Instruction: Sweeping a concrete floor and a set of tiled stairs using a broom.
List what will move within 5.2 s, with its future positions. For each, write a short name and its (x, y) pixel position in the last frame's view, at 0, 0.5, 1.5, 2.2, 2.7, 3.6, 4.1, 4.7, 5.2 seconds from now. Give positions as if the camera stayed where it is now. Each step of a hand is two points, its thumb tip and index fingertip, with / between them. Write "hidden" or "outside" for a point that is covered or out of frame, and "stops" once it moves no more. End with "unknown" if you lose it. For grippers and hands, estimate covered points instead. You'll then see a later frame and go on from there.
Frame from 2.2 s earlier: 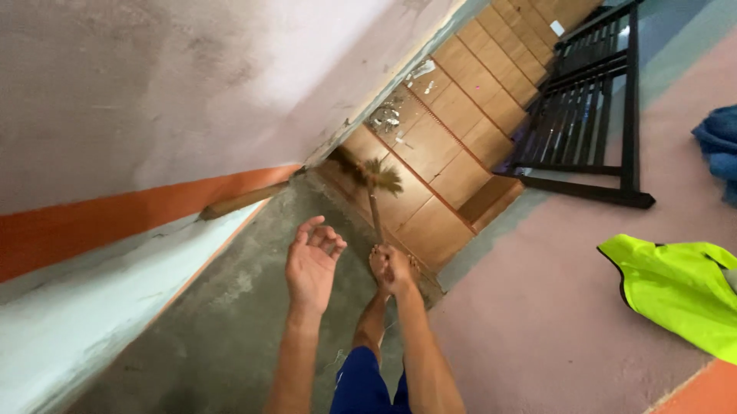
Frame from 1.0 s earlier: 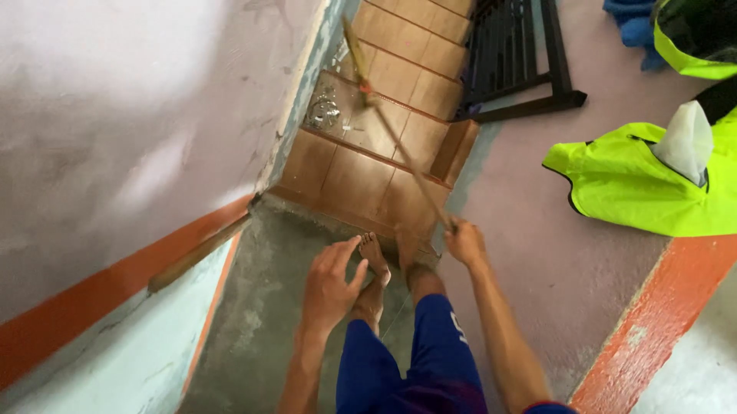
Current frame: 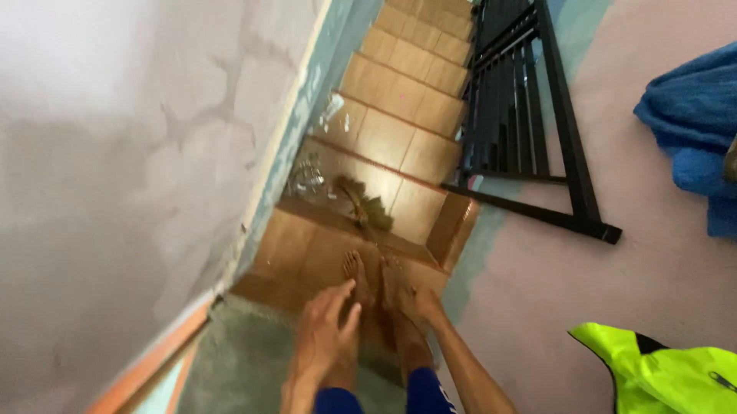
grass broom with wooden handle: (374, 236) (408, 203) (394, 216) (350, 176) (313, 186) (327, 196) (325, 165) (328, 220) (339, 166)
pile of dust and paper scraps: (306, 175) (306, 175) (306, 175) (262, 106) (286, 102) (286, 102) (313, 102) (299, 102) (280, 99)
left hand: (356, 304)/(349, 279) (343, 319)/(337, 295) (350, 322)/(342, 300) (349, 313)/(342, 291) (347, 308)/(339, 287) (340, 289)/(329, 266) (338, 294)/(328, 271) (342, 302)/(334, 279) (335, 304)/(326, 283)
right hand: (414, 294)/(415, 293) (462, 313)/(467, 296) (437, 279)/(439, 278) (401, 266)/(398, 272) (350, 237)/(349, 246) (374, 277)/(372, 286) (354, 225)/(350, 230) (368, 254)/(363, 267) (385, 231)/(384, 241)

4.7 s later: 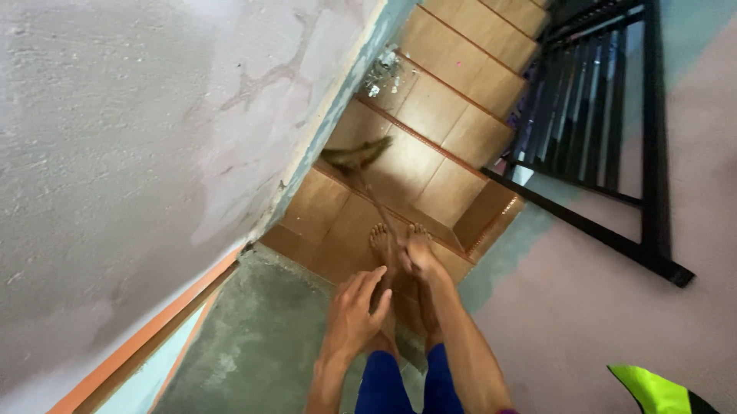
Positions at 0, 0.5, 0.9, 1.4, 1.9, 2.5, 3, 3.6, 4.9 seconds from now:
grass broom with wooden handle: (371, 193) (394, 140) (360, 163) (368, 195) (382, 136) (377, 191) (400, 118) (426, 221) (375, 144)
pile of dust and paper scraps: (383, 74) (368, 70) (374, 79) (374, 79) (374, 79) (374, 79) (374, 79) (374, 79) (398, 69)
left hand: (387, 290)/(382, 265) (380, 291)/(374, 268) (380, 289)/(375, 266) (379, 287)/(372, 262) (383, 297)/(376, 273) (386, 300)/(380, 275) (392, 305)/(386, 281) (404, 306)/(398, 281) (412, 298)/(404, 273)
right hand: (405, 236)/(397, 247) (429, 217)/(424, 227) (394, 212)/(390, 219) (409, 244)/(404, 248) (404, 198)/(403, 209) (418, 247)/(415, 242) (418, 215)/(419, 205) (453, 280)/(457, 273) (393, 227)/(395, 214)

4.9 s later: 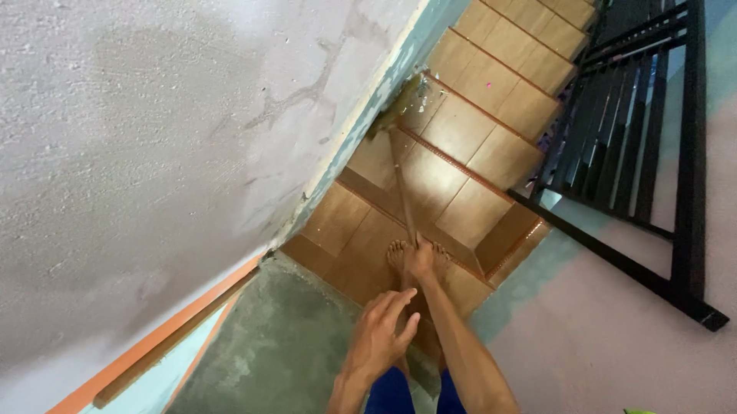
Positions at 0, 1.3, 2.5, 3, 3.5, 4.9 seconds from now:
grass broom with wooden handle: (397, 163) (522, 206) (529, 178) (482, 129) (453, 83) (463, 107)
pile of dust and paper scraps: (415, 95) (417, 89) (417, 89) (417, 89) (422, 74) outside
left hand: (417, 318)/(412, 292) (462, 313)/(460, 285) (493, 141)/(494, 123) (484, 119)/(482, 102) (487, 142)/(483, 129) (485, 149)/(480, 135)
right hand: (410, 246)/(413, 233) (525, 317)/(535, 297) (534, 216)/(537, 218) (489, 174)/(494, 170) (472, 135)/(474, 136) (501, 163)/(495, 164)

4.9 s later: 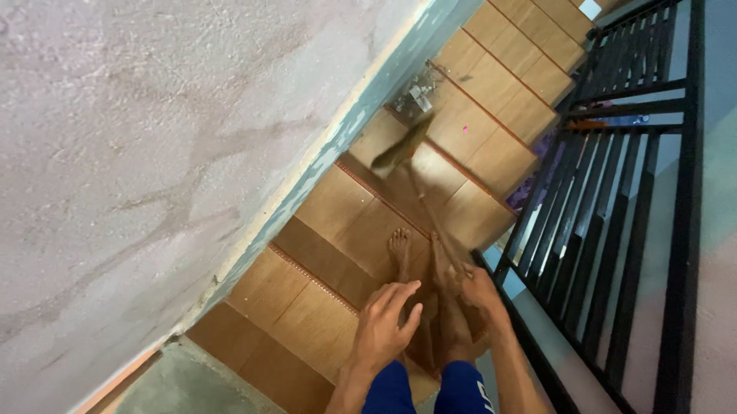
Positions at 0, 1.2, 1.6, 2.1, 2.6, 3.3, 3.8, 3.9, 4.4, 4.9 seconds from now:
grass broom with wooden handle: (417, 190) (403, 179) (393, 175) (390, 191) (419, 168) (411, 173) (471, 190) (466, 212) (418, 150) (431, 175)
left hand: (418, 306)/(415, 282) (422, 312)/(420, 289) (419, 311)/(416, 287) (423, 311)/(421, 289) (425, 309)/(422, 285) (435, 307)/(434, 285) (436, 307)/(434, 284) (436, 307)/(434, 285) (428, 307)/(425, 285) (428, 308)/(426, 285)
right hand: (453, 270)/(448, 265) (424, 272)/(432, 255) (406, 244)/(408, 237) (418, 252)/(420, 244) (445, 271)/(447, 259) (436, 240)/(433, 227) (493, 292)/(499, 272) (485, 292)/(489, 279) (437, 205)/(432, 201) (471, 270)/(469, 254)

